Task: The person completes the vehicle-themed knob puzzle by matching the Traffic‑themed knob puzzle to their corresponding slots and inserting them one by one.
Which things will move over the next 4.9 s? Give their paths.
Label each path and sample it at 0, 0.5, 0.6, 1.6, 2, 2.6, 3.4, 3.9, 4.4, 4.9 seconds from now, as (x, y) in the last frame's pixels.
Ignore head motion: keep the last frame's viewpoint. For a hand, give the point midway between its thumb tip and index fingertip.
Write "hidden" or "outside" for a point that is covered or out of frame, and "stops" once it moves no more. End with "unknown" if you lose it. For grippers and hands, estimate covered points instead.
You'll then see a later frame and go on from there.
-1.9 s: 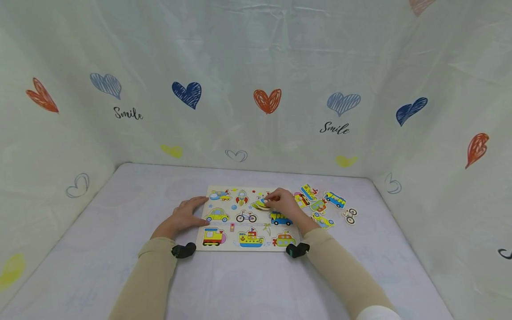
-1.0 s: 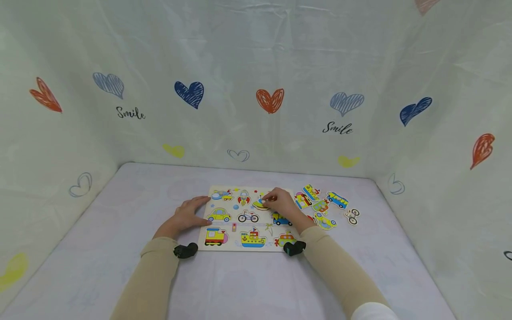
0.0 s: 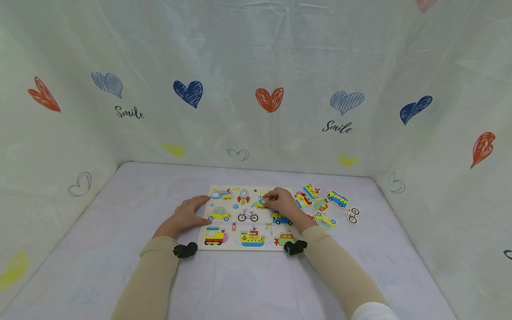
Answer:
right hand: (260, 202) (271, 200) (272, 201) (298, 209) (304, 215) (305, 224) (308, 227) (308, 227) (308, 226) (306, 222)

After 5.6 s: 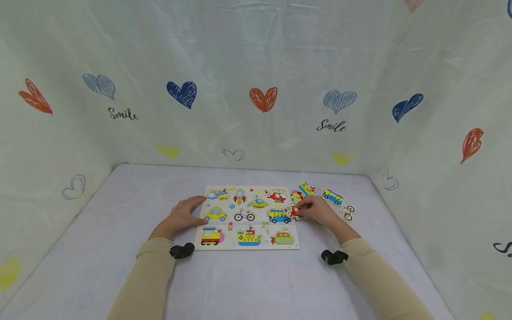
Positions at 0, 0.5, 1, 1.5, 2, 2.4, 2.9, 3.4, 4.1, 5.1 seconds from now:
red helicopter puzzle piece: (294, 212) (289, 205) (282, 197) (278, 192) (275, 193) stops
right hand: (294, 212) (289, 205) (282, 197) (278, 191) (275, 194) stops

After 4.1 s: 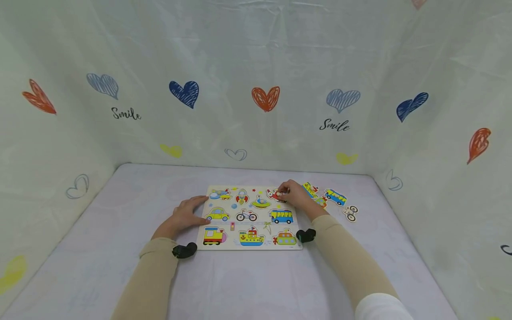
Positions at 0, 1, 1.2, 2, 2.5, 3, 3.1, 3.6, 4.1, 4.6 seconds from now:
right hand: (275, 196) (276, 196) (276, 197) (276, 199) (290, 200) (303, 205) (305, 206) (313, 214) (318, 218) (320, 221)

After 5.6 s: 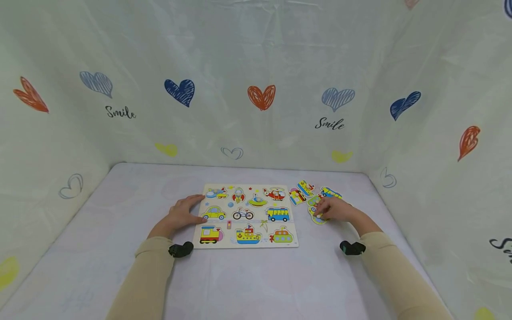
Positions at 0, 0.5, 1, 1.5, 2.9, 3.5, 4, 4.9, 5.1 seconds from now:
yellow car puzzle piece: (318, 215) (318, 215) (308, 217) (289, 215) (248, 209) (228, 209) (214, 211) stops
right hand: (317, 219) (315, 218) (306, 217) (288, 216) (247, 211) (226, 212) (214, 213) (209, 214) (209, 214)

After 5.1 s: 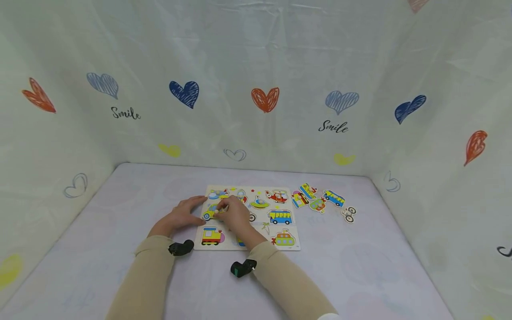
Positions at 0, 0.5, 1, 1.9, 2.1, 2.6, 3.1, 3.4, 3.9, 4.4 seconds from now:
right hand: (211, 215) (211, 216) (212, 216) (212, 217) (212, 217) (213, 216) (218, 205) (229, 203) (257, 198) (282, 201)

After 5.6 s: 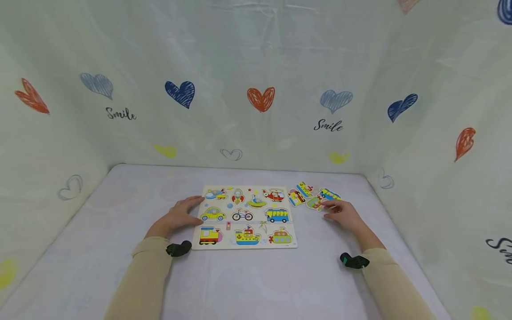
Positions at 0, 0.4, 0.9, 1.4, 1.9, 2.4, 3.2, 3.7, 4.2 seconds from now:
bicycle puzzle piece: (344, 211) (344, 211) (344, 211) (344, 210) (344, 212) (344, 212) (333, 209) (317, 212) (297, 215)
right hand: (323, 211) (337, 209) (341, 211) (342, 211) (343, 212) (344, 212) (331, 209) (313, 211) (293, 215)

